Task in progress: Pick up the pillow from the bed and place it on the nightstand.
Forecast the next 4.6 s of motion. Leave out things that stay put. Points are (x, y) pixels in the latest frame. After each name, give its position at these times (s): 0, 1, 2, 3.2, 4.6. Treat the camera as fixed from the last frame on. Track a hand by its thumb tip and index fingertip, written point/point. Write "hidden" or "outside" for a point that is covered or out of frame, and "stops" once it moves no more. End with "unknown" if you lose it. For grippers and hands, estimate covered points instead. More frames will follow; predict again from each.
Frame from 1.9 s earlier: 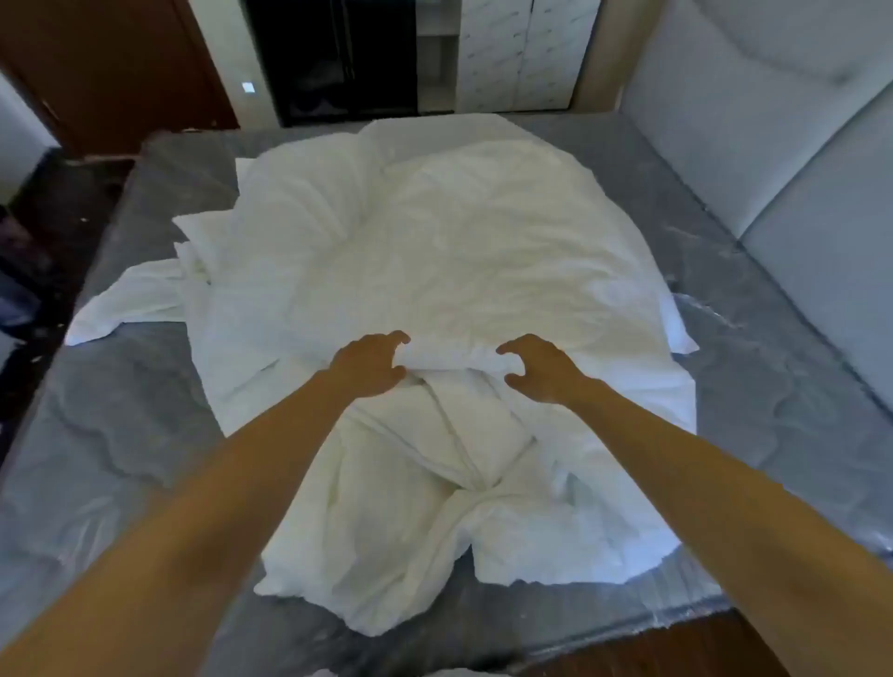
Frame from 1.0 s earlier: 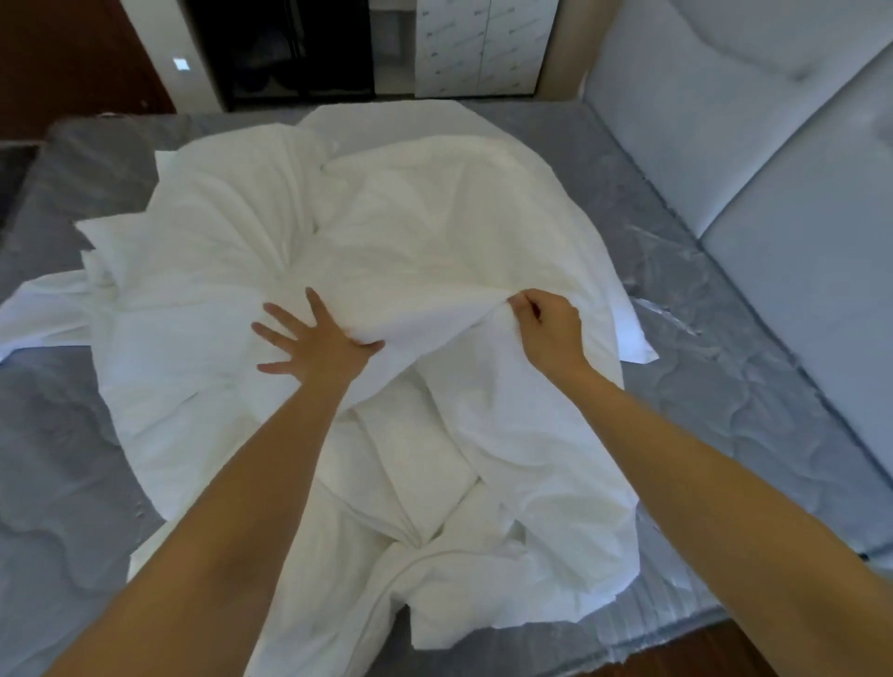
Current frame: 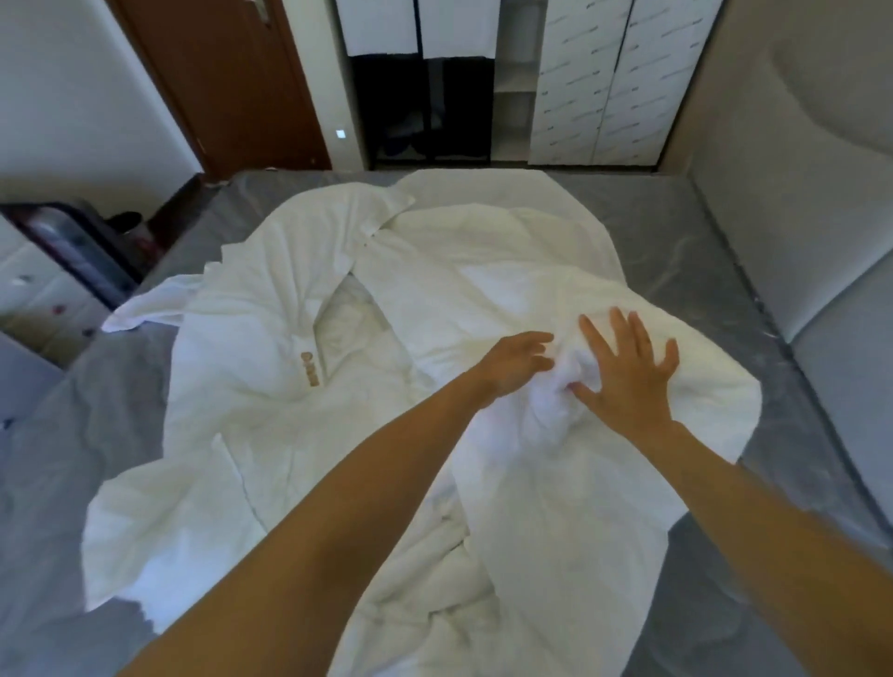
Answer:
white quilt: (558, 391) (383, 276) stops
white pillow: (272, 300) (272, 300) (189, 306) outside outside
left hand: (550, 367)/(550, 343) (223, 378)/(209, 377) (101, 378)/(103, 346) outside outside
right hand: (565, 381)/(586, 315) (272, 347)/(304, 344) (81, 354)/(110, 369) outside outside

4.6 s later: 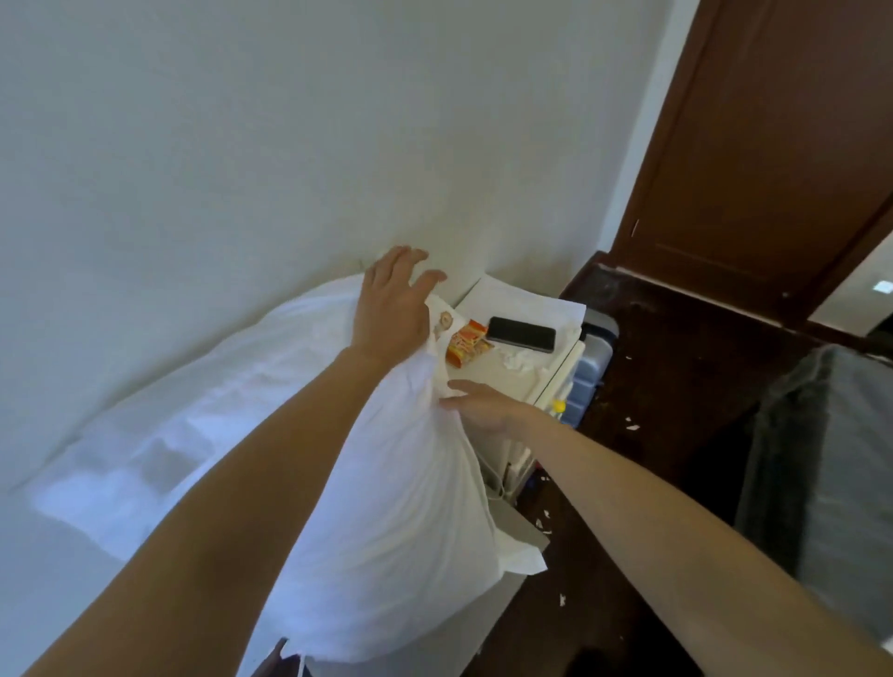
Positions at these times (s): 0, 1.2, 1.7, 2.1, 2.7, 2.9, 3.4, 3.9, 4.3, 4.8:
left hand: (417, 299)/(433, 277) (853, 186)/(850, 190) outside outside outside outside outside outside outside unknown
right hand: (433, 400)/(447, 386) outside/(887, 208) outside outside outside outside outside outside outside unknown

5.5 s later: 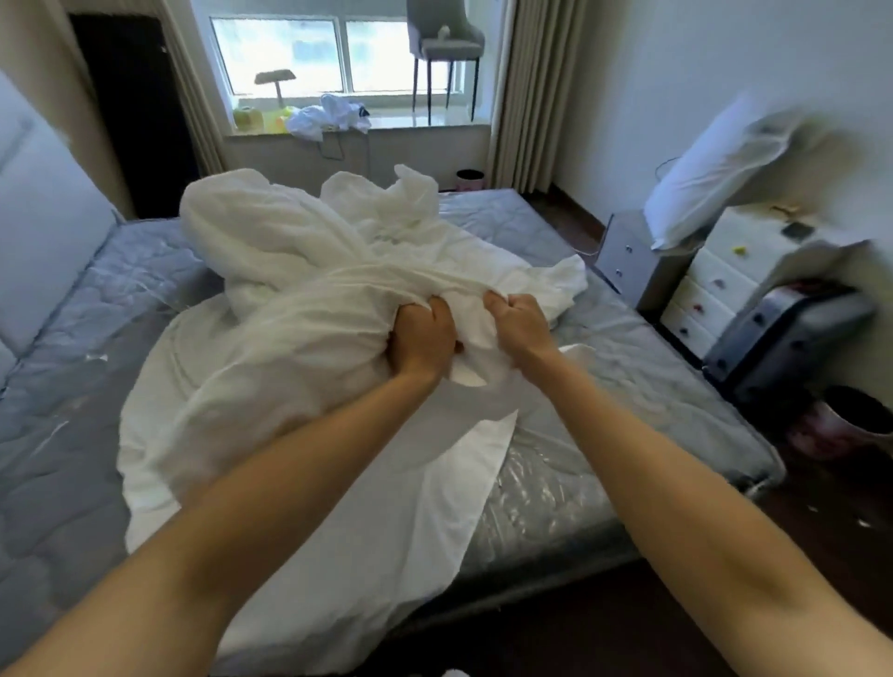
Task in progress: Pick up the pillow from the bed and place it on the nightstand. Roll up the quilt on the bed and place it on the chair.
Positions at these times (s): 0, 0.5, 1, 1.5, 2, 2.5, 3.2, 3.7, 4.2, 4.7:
white pillow: (307, 363) (657, 259) outside outside outside outside outside stops
left hand: (431, 294)/(433, 319) (800, 216)/(761, 240) outside outside outside outside (843, 148)/(830, 142) outside/(870, 285) (836, 356)/(804, 355) (737, 356)/(708, 354)
right hand: (486, 291)/(477, 316) (830, 257)/(816, 286) outside outside outside outside (847, 142)/(833, 138) (863, 270)/(858, 273) (786, 343)/(770, 350) (715, 354)/(699, 361)

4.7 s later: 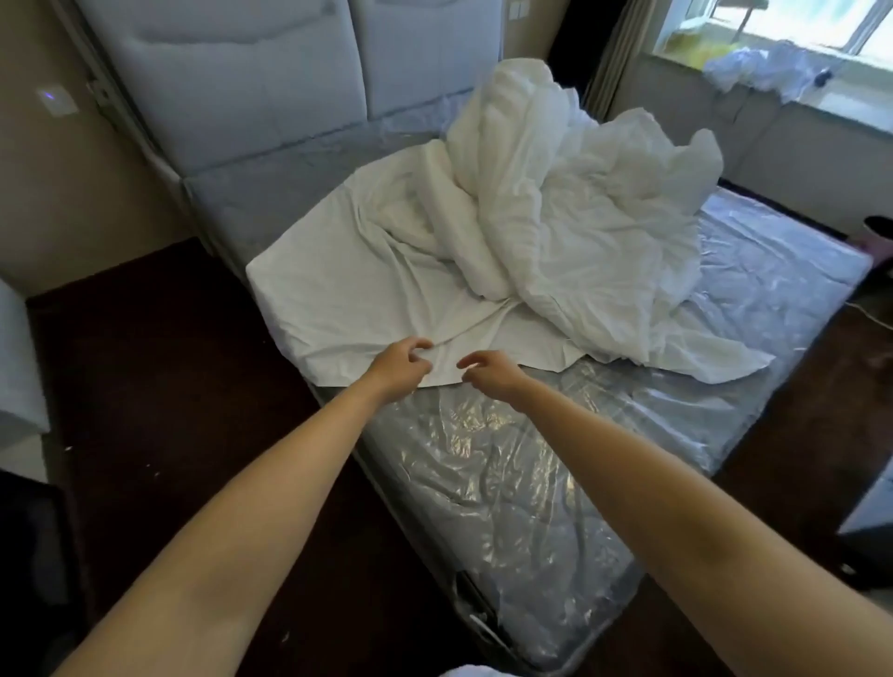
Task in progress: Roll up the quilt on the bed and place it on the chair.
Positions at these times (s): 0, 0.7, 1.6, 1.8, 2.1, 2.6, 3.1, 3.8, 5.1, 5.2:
white quilt: (572, 216) (572, 216) (572, 216) (572, 216) (581, 241) (612, 195) (689, 167) (739, 148) (787, 90) (787, 88)
left hand: (429, 361)/(432, 345) (792, 350)/(782, 336) (675, 268)/(650, 268) (656, 275)/(632, 280) (638, 312)/(617, 316) (661, 263)/(676, 266) (773, 162)/(791, 169) outside outside/(883, 100) outside/(876, 85)
right hand: (467, 378)/(457, 371) (850, 408)/(833, 400) (726, 263)/(708, 264) (692, 268)/(674, 269) (664, 287)/(636, 276) (680, 232)/(681, 241) (833, 210)/(778, 225) outside/(883, 120) outside outside/(885, 40)

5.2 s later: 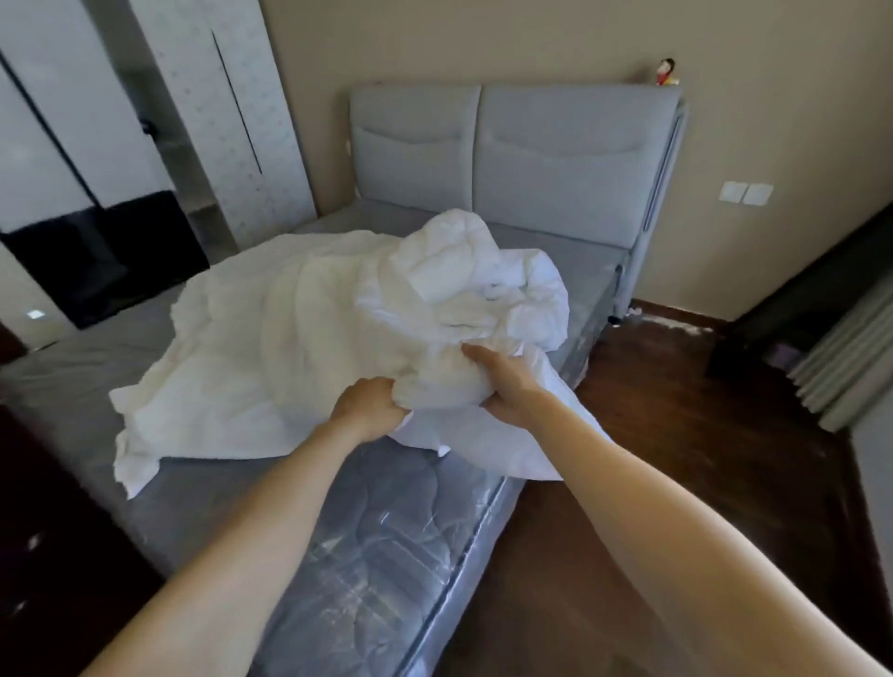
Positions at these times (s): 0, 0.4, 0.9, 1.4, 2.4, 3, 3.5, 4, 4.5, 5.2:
white quilt: (412, 328) (507, 298) (528, 253) (565, 214) (554, 194) (531, 182) (481, 212) (486, 213) (477, 241) (517, 155)
left hand: (414, 400)/(406, 401) (544, 361)/(526, 371) (606, 249)/(595, 256) (616, 193)/(594, 193) (599, 181)/(585, 186) (513, 193)/(518, 199) (440, 266)/(438, 279) (459, 240)/(449, 248) (465, 248)/(443, 257) (445, 211)/(450, 230)
right hand: (459, 348)/(464, 347) (594, 297)/(585, 303) (647, 209)/(644, 214) (633, 148)/(626, 153) (622, 134)/(620, 138) (500, 157)/(492, 159) (455, 189)/(444, 169) (469, 234)/(458, 242) (477, 227)/(487, 240) (477, 185)/(482, 179)

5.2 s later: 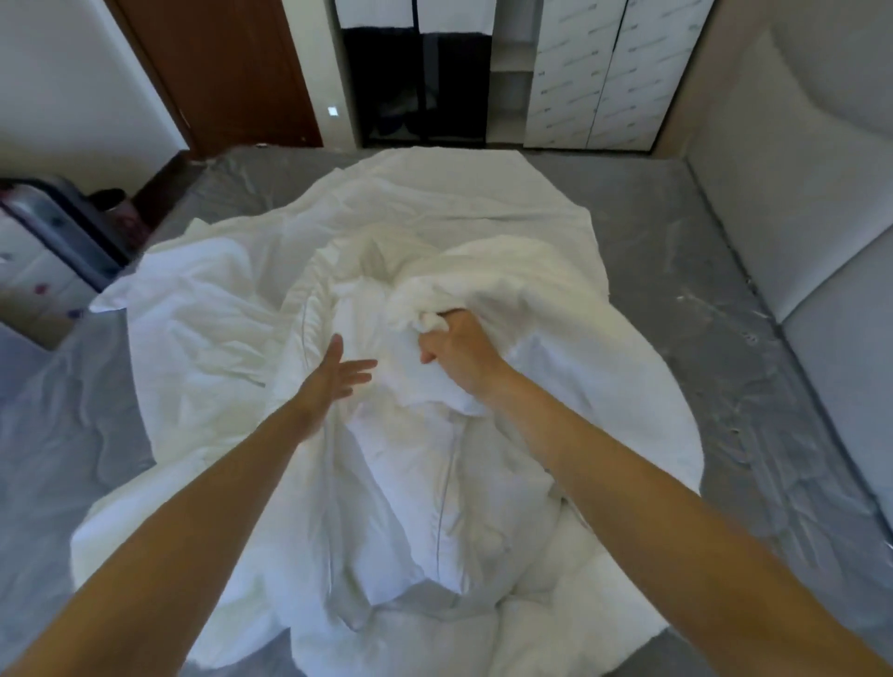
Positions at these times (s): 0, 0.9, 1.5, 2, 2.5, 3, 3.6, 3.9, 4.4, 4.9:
white quilt: (446, 419) (352, 466) (372, 518) (287, 468) (314, 339) (339, 349) (405, 373) (404, 386) (428, 380) (423, 376)
left hand: (341, 335)/(378, 365) (193, 435)/(173, 416) (326, 473)/(333, 450) (187, 459)/(160, 444) (206, 253)/(194, 262) (267, 339)/(241, 313) (434, 410)/(445, 389) (364, 346)/(340, 366) (495, 390)/(501, 380) (355, 356)/(337, 339)
right hand: (413, 351)/(426, 354) (494, 567)/(570, 503) (366, 408)/(363, 428) (222, 231)/(204, 247) (191, 344)/(217, 257) (374, 328)/(389, 315) (428, 319)/(488, 273) (480, 322)/(531, 288) (478, 346)/(528, 311) (487, 352)/(514, 319)

